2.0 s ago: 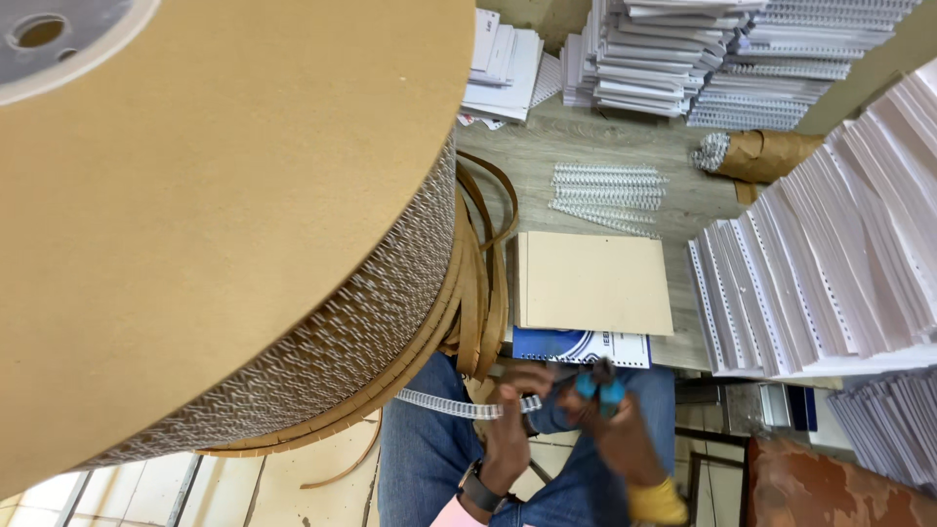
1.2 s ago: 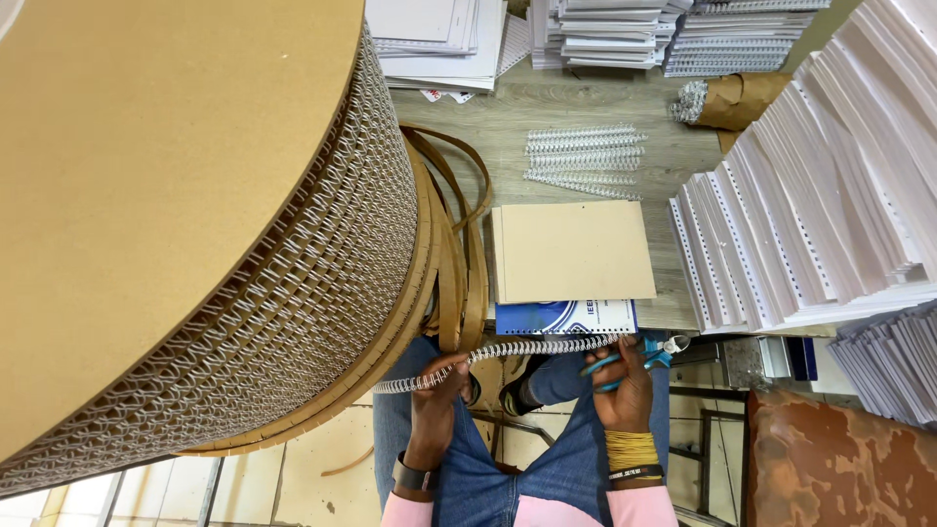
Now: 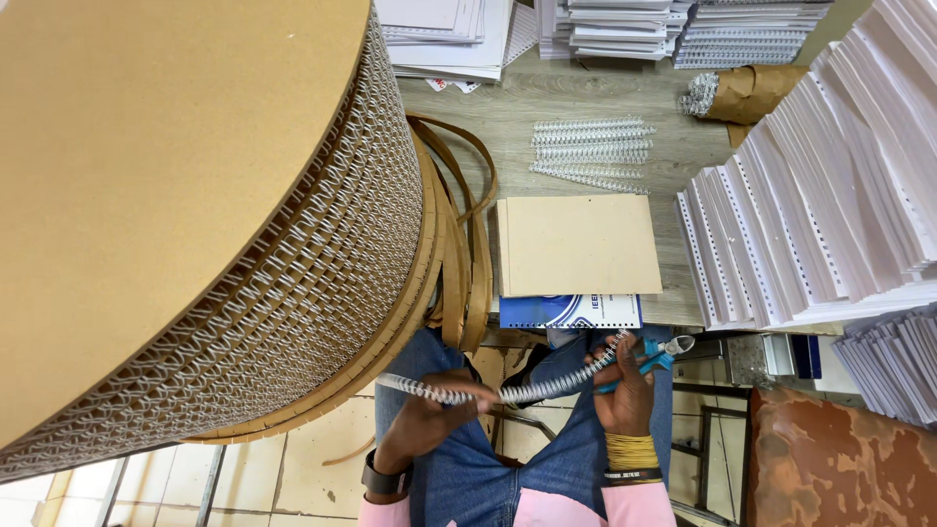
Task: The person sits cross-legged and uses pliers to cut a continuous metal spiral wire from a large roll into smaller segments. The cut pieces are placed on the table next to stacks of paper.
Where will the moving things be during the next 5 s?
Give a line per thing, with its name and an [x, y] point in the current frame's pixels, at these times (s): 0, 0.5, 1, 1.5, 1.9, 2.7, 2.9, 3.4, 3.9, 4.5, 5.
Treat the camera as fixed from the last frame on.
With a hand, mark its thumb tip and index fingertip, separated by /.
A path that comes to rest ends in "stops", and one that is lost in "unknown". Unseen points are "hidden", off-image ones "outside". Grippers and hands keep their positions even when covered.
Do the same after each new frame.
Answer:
blue-handled cutting pliers: [654, 357] [651, 349] [634, 363] [516, 377] [520, 369] [559, 369] [589, 355] [614, 374] [583, 168] [614, 182] [622, 396]
long continuous spiral wire strand: [501, 395] [498, 336] [498, 332] [495, 331] [495, 333] [455, 339] [454, 341] [457, 342] [458, 340] [447, 360] [490, 388]
short white spiral wire segment: hidden hidden hidden hidden hidden [581, 328] [579, 330] [580, 359] [592, 183] [589, 161] [589, 161]
left hand: [489, 411]/[500, 407] [474, 363]/[479, 355] [504, 334]/[512, 328] [502, 331]/[517, 323] [514, 332]/[519, 322] [523, 340]/[525, 333] [525, 341]/[526, 331] [516, 339]/[519, 326] [519, 330]/[521, 319] [501, 362]/[520, 383] [535, 385]/[562, 380]
right hand: [624, 351]/[625, 350] [631, 341]/[627, 342] [617, 356]/[607, 356] [518, 408]/[521, 392] [507, 386]/[512, 393] [537, 369]/[536, 373] [574, 337]/[566, 345] [593, 351]/[584, 354] [597, 195]/[599, 185] [592, 212]/[608, 218] [592, 399]/[591, 397]

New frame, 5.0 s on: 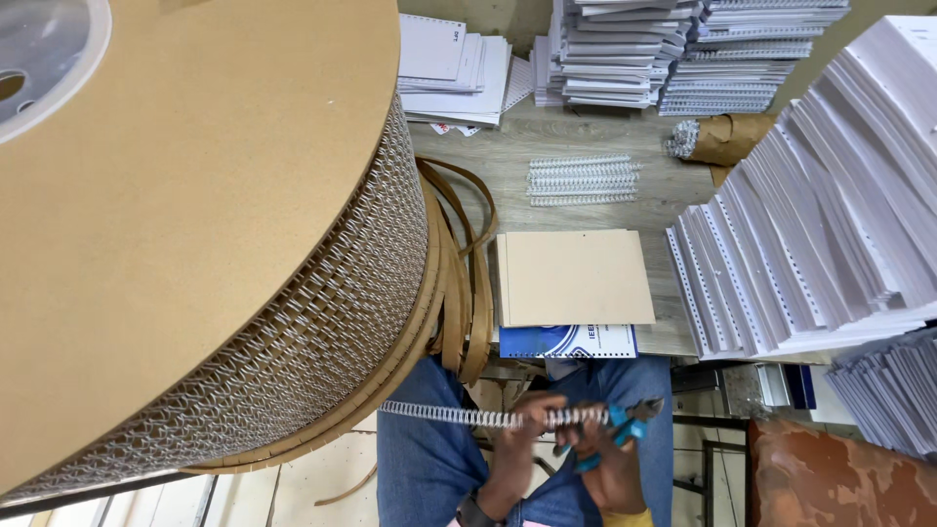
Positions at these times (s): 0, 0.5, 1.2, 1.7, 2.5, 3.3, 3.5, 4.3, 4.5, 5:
blue-handled cutting pliers: [621, 426] [644, 381] [637, 381] [580, 399] [518, 400] [606, 407] [639, 255] [576, 398] [605, 408] [651, 382]
long continuous spiral wire strand: [490, 419] [494, 367] [495, 362] [495, 359] [493, 364] [449, 376] [454, 376] [462, 407] [479, 407] [490, 371]
short white spiral wire segment: hidden hidden hidden hidden hidden [585, 384] [616, 236] [575, 206] stops
left hand: [534, 415]/[560, 410] [457, 388]/[472, 380] [466, 386]/[470, 376] [502, 362]/[512, 357] [523, 365]/[519, 351] [512, 366]/[516, 357] [515, 367]/[519, 361] [508, 401]/[541, 374] [527, 396]/[545, 389] [456, 400]/[462, 390]
right hand: [591, 430]/[590, 428] [625, 367]/[616, 366] [619, 369]/[613, 366] [565, 413]/[569, 397] [501, 419]/[513, 435] [588, 388]/[583, 385] [636, 267]/[622, 246] [549, 416]/[546, 405] [580, 413]/[586, 404] [626, 372]/[633, 379]

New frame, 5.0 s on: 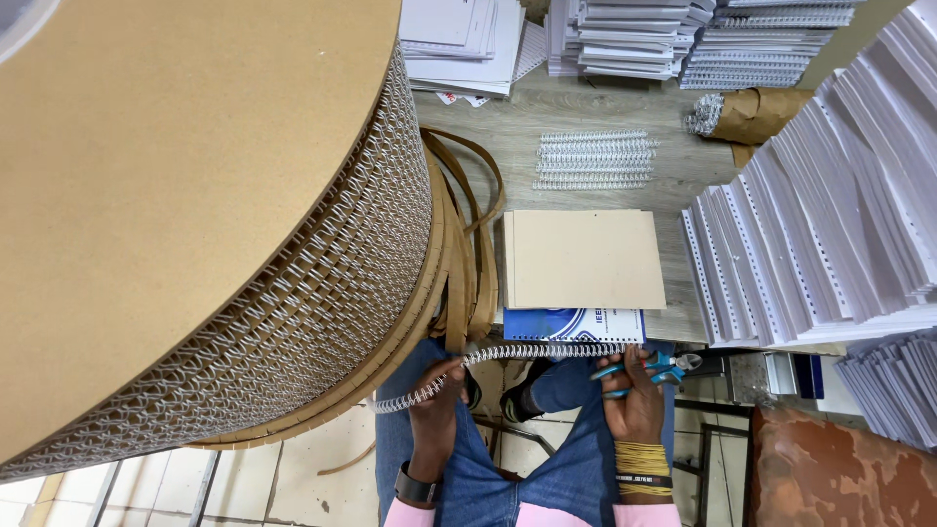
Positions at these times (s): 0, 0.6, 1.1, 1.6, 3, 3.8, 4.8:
blue-handled cutting pliers: [659, 369] [631, 371] [520, 388] [523, 386] [601, 188] [610, 397] [660, 371]
long continuous spiral wire strand: [495, 353] [496, 341] [493, 342] [496, 346] [464, 350] [488, 387] [498, 343]
left hand: [461, 381]/[466, 371] [506, 347]/[512, 345] [505, 346]/[520, 341] [519, 348]/[523, 344] [525, 350]/[526, 356] [520, 381]/[543, 378] [505, 346]/[511, 343]
right hand: [633, 358]/[640, 366] [608, 371]/[604, 371] [521, 424]/[523, 412] [507, 403]/[515, 418] [625, 213]/[619, 207] [585, 392]/[587, 393] [637, 354]/[638, 364]

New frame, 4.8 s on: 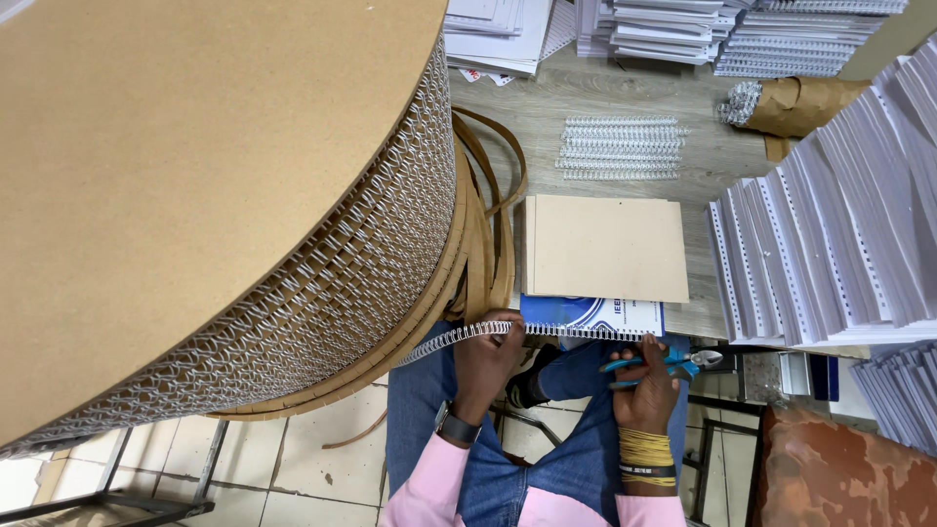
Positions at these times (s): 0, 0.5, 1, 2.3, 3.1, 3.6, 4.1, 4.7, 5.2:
blue-handled cutting pliers: [674, 365] [534, 376] [539, 370] [662, 191] [581, 391] [677, 370] [673, 371] [537, 385] [537, 377]
long continuous spiral wire strand: [509, 328] [506, 324] [511, 328] [476, 337] [474, 362] [516, 345] [514, 333] stops
left hand: [518, 332]/[524, 329] [521, 331]/[534, 329] [544, 332]/[541, 324] [545, 337]/[546, 340] [532, 360]/[565, 343] [470, 365]/[476, 350] [504, 345]/[502, 361] [522, 333]/[538, 334] [528, 337]/[538, 333]
right hand: [651, 346]/[652, 356] [531, 406]/[535, 390] [519, 386]/[527, 399] [680, 221]/[673, 203] [553, 398]/[553, 384] [652, 359]/[661, 364] [645, 354]/[655, 363] [535, 416]/[541, 404] [522, 392]/[529, 398]

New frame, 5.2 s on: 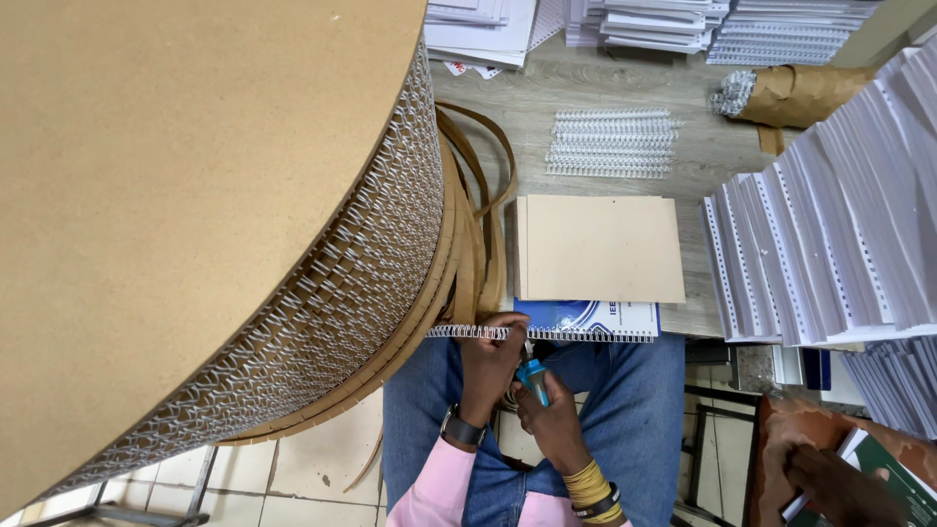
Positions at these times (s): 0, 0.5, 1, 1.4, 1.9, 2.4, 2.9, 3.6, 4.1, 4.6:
blue-handled cutting pliers: [531, 375] [552, 373] [629, 380] [631, 186] [645, 258] [652, 153] [608, 169] [604, 382] [682, 366] [666, 362]
long continuous spiral wire strand: [505, 332] [475, 334] [471, 341] [473, 332] [466, 362] [486, 370] [479, 365] [475, 381] [522, 365] [504, 334]
short white spiral wire segment: hidden [596, 332] [605, 357] [636, 193] [625, 187] [625, 187] [608, 178] [606, 167] stops
left hand: [522, 336]/[532, 331] [537, 337]/[537, 329] [533, 340]/[534, 329] [529, 333]/[537, 363] [490, 363]/[531, 366] [540, 380]/[584, 383] [522, 368]/[564, 379] [508, 385]/[557, 362] [461, 384]/[464, 353] [490, 354]/[487, 345]
right hand: [518, 390]/[525, 396] [529, 389]/[534, 393] [605, 356]/[599, 354] [650, 204]/[637, 192] [617, 269]/[619, 267] [671, 188]/[655, 181] [625, 197]/[618, 180] [563, 397]/[566, 396] [652, 360]/[663, 362] [636, 345]/[646, 354]

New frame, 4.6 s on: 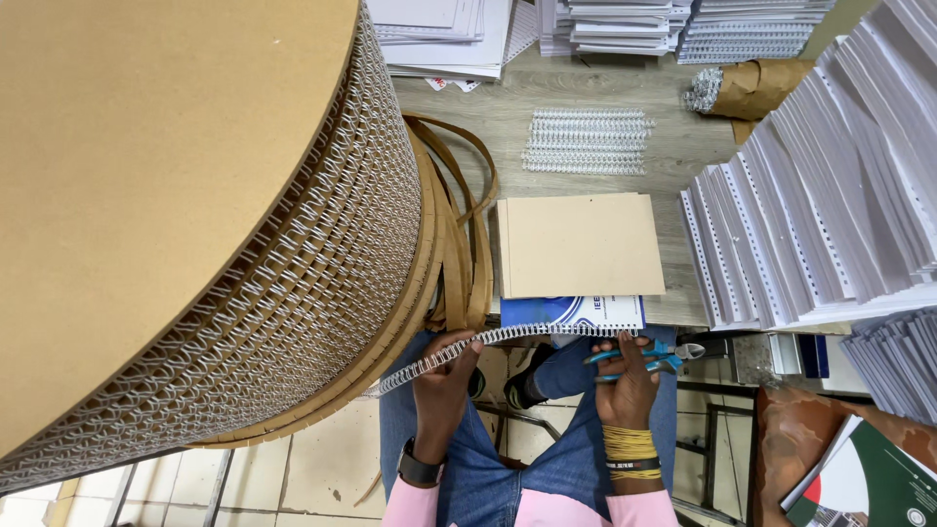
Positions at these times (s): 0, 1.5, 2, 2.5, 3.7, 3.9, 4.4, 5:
blue-handled cutting pliers: [657, 357] [517, 373] [591, 351] [618, 178] [579, 402] [619, 391] [665, 358] [662, 356]
long continuous spiral wire strand: [495, 337] [489, 331] [463, 344] [463, 340] [455, 389] [492, 385] [499, 358] [499, 351]
short white spiral wire segment: hidden hidden [580, 333] hidden [590, 179] stops
left hand: [481, 356]/[478, 349] [527, 337]/[523, 330] [528, 338]/[527, 339] [530, 343]/[529, 343] [532, 394]/[564, 388] [488, 379]/[506, 392] [474, 386]/[479, 372] [445, 384]/[454, 370]
right hand: [626, 342]/[637, 350] [497, 396]/[504, 406] [575, 334]/[566, 343] [625, 198]/[619, 186] [546, 406]/[544, 401] [596, 388]/[596, 390] [636, 345]/[645, 351] [633, 348]/[642, 350]

